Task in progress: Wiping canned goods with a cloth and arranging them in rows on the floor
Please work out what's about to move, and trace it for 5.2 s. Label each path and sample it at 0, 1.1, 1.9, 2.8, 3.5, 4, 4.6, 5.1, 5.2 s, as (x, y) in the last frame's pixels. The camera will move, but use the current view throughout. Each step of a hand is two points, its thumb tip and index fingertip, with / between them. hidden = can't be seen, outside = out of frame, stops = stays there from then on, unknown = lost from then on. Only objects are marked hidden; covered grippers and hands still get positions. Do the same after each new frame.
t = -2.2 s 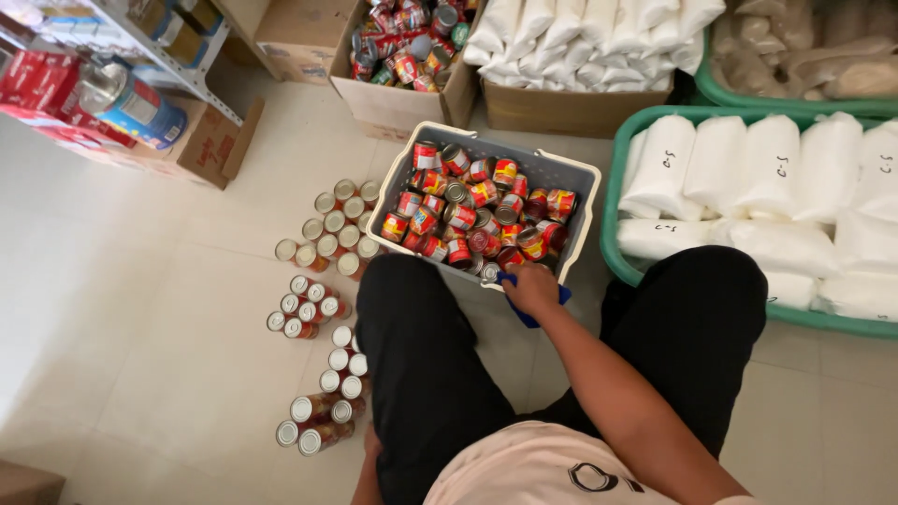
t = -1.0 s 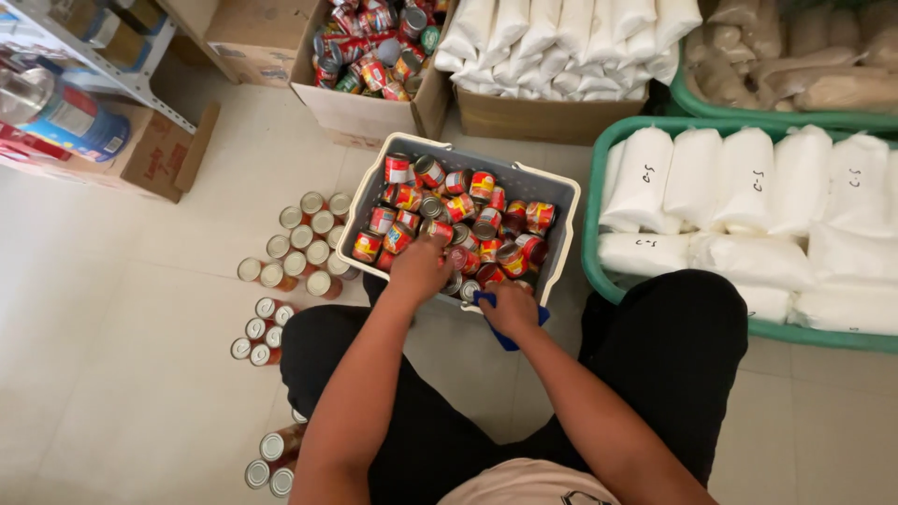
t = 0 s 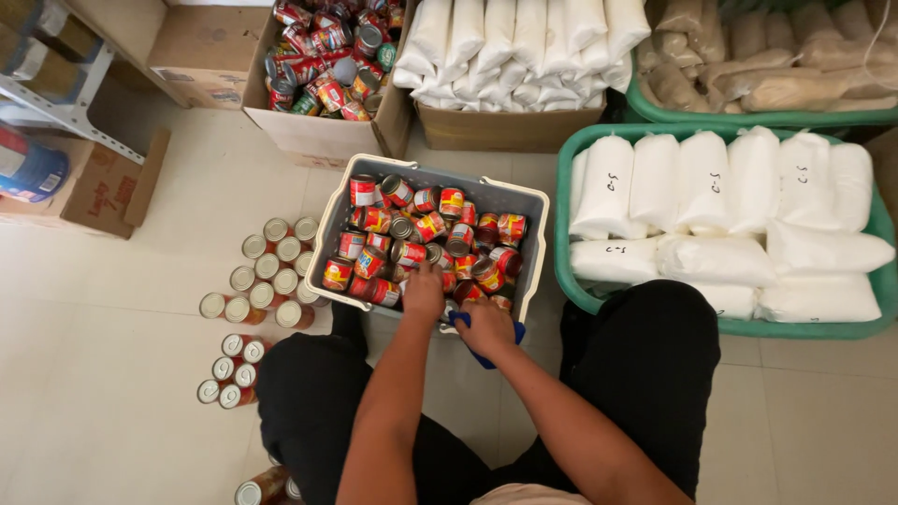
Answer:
blue cloth: (485, 351) (465, 255) (486, 267) (465, 268) (485, 272) (472, 277) (450, 280) stops
red and yellow can with red lid: hidden (442, 243) (440, 261) (434, 271) (418, 243) (446, 256) (429, 265) stops
left hand: (434, 289)/(436, 272) (426, 227)/(438, 205) (469, 289)/(451, 227) (438, 292)/(450, 237) (418, 241)/(411, 210) (442, 252)/(440, 223) (427, 240)/(428, 235) (401, 233)/(420, 233) (401, 226)/(426, 230)
right hand: (458, 321)/(463, 319) (463, 230)/(464, 217) (477, 243)/(477, 231) (457, 266)/(449, 257) (478, 246)/(477, 235) (469, 238)/(467, 233) (446, 254)/(446, 240) (446, 243)/(447, 241) (447, 242)/(449, 241)

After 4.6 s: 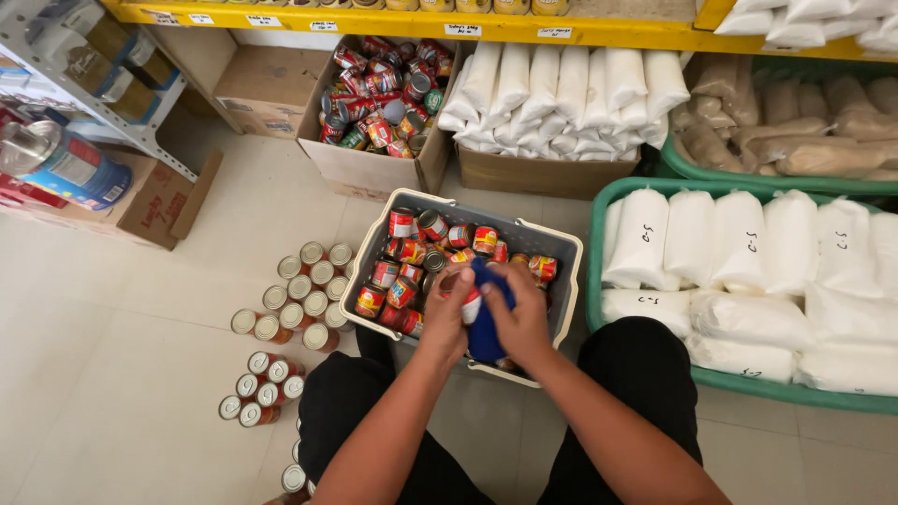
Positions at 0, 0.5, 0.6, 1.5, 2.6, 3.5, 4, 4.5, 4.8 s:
blue cloth: (487, 311) (491, 312) (490, 313) (474, 315) (485, 311) (489, 303) (486, 290) (483, 292) (466, 305)
red and yellow can with red lid: (466, 296) (467, 294) (467, 291) hidden (462, 290) (463, 272) stops
left hand: (466, 272)/(466, 267) (442, 264)/(459, 265) (442, 257)/(464, 263) (445, 254)/(458, 271) (439, 255)/(463, 258) (442, 248)/(457, 247) (439, 246)/(451, 249) (439, 240)/(451, 249) (444, 240)/(455, 253)
right hand: (485, 286)/(486, 273) (484, 276)/(486, 275) (486, 275)/(487, 274) (468, 306)/(467, 289) (481, 281)/(482, 273) (485, 283)/(491, 271) (484, 290)/(483, 264) (481, 301)/(478, 278) (463, 320)/(458, 302)

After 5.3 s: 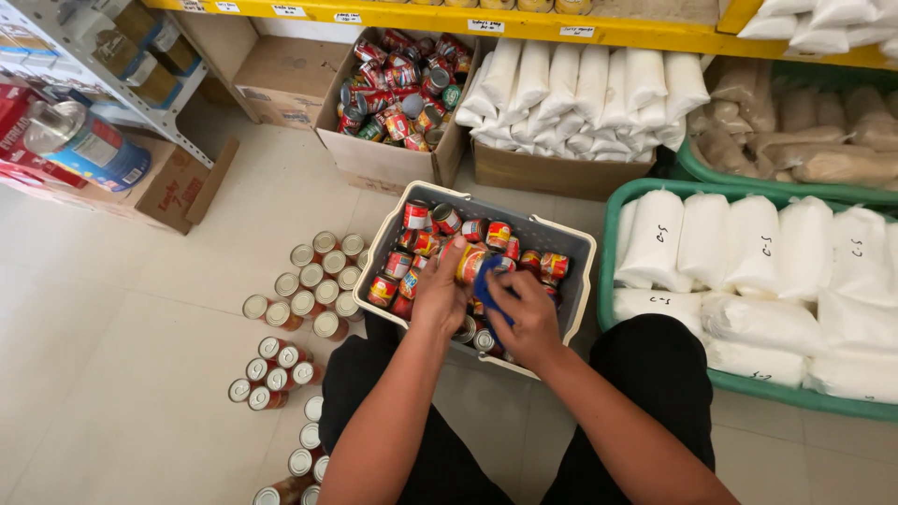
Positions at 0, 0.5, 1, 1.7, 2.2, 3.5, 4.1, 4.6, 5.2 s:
blue cloth: (490, 288) (496, 282) (484, 287) (500, 302) (509, 315) (488, 332) (491, 337) stops
red and yellow can with red lid: (473, 264) (472, 264) (466, 263) (478, 277) (423, 272) outside outside outside (357, 459)
left hand: (460, 234)/(458, 247) (468, 236)/(461, 246) (455, 233)/(454, 239) (494, 295)/(494, 238) (455, 277)/(426, 242) outside outside outside (362, 501)/(358, 487)
right hand: (486, 304)/(483, 276) (495, 296)/(493, 270) (489, 301)/(482, 279) (501, 287)/(488, 262) (511, 290)/(506, 274) (477, 305)/(473, 289) (481, 311)/(476, 294) (478, 317)/(470, 300) (484, 315)/(477, 298)

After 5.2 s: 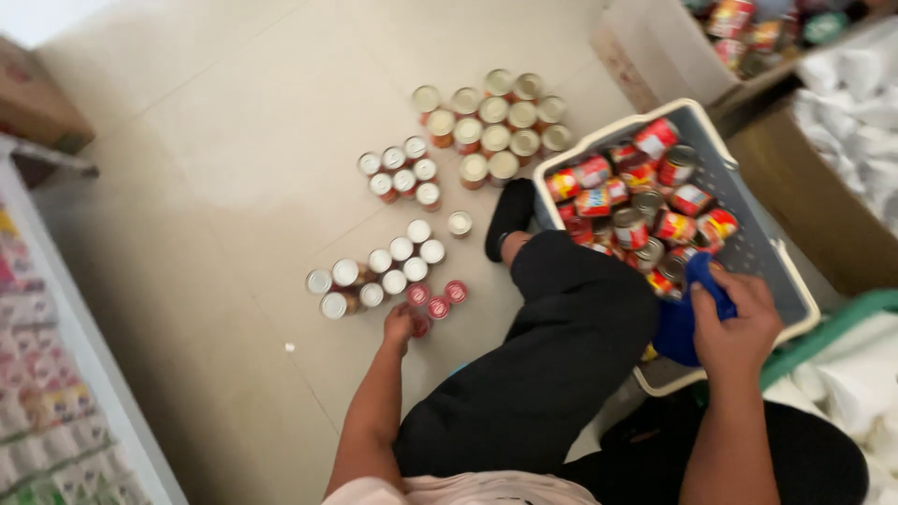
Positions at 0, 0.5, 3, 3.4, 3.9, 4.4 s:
blue cloth: (685, 320) (861, 360) (888, 383) outside (875, 369) outside
red and white can with gold lid: hidden hidden (842, 302) outside (829, 280) (874, 226)
left hand: (411, 315)/(412, 301) (475, 235)/(467, 221) (847, 329)/(842, 271) outside (829, 286)/(820, 246) (888, 205)/(855, 209)
right hand: (701, 293)/(712, 272) outside outside outside outside outside

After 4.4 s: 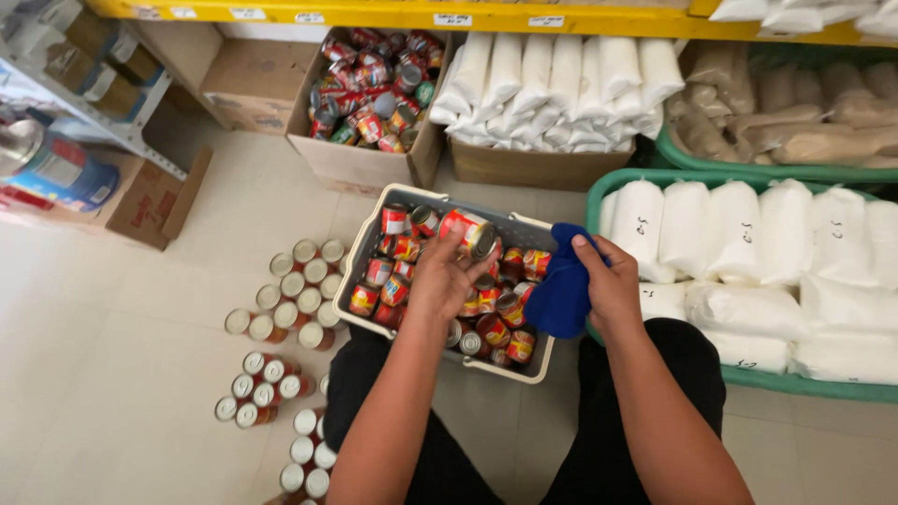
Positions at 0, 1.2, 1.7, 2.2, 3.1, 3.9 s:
blue cloth: (564, 285) (556, 290) (598, 293) (563, 305) (547, 294) (551, 296)
red and white can with gold lid: (469, 233) (512, 282) (517, 279) (507, 280) (516, 261) (524, 258)
left hand: (454, 224)/(458, 229) (512, 253)/(525, 256) (518, 245)/(551, 257) (505, 248)/(537, 255) (513, 233)/(532, 213) (558, 251)/(541, 229)
right hand: (576, 237)/(578, 241) (556, 255)/(553, 251) (598, 247)/(589, 245) (567, 252)/(566, 249) (562, 241)/(560, 238) (564, 251)/(560, 247)

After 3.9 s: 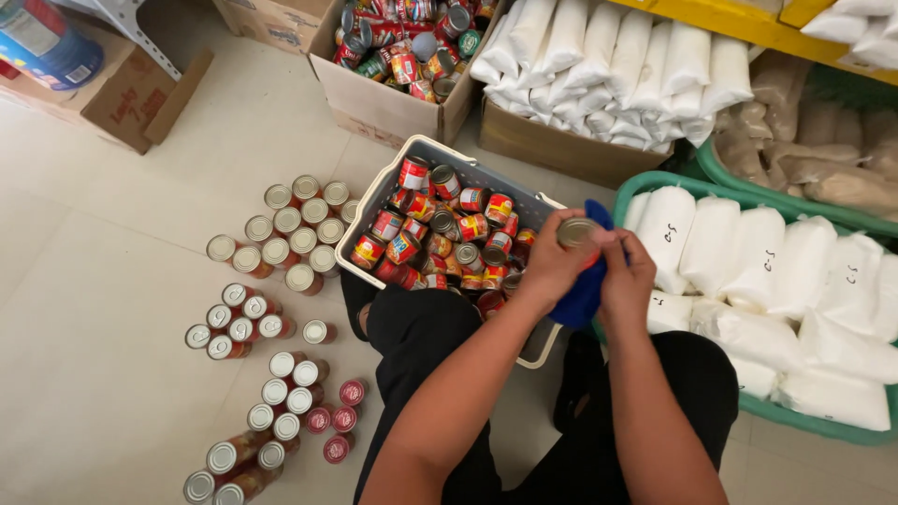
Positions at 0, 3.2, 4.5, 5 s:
blue cloth: (584, 285) (608, 250) (610, 224) (568, 204)
red and white can with gold lid: (578, 240) outside hidden hidden
red and white can with metal lid: hidden hidden (518, 178) (536, 192)
left hand: (604, 239)/(587, 214) outside (519, 189)/(507, 153) (536, 193)/(535, 170)
right hand: (609, 241)/(606, 236) (630, 210)/(623, 200) (640, 177)/(639, 176) (568, 205)/(567, 198)

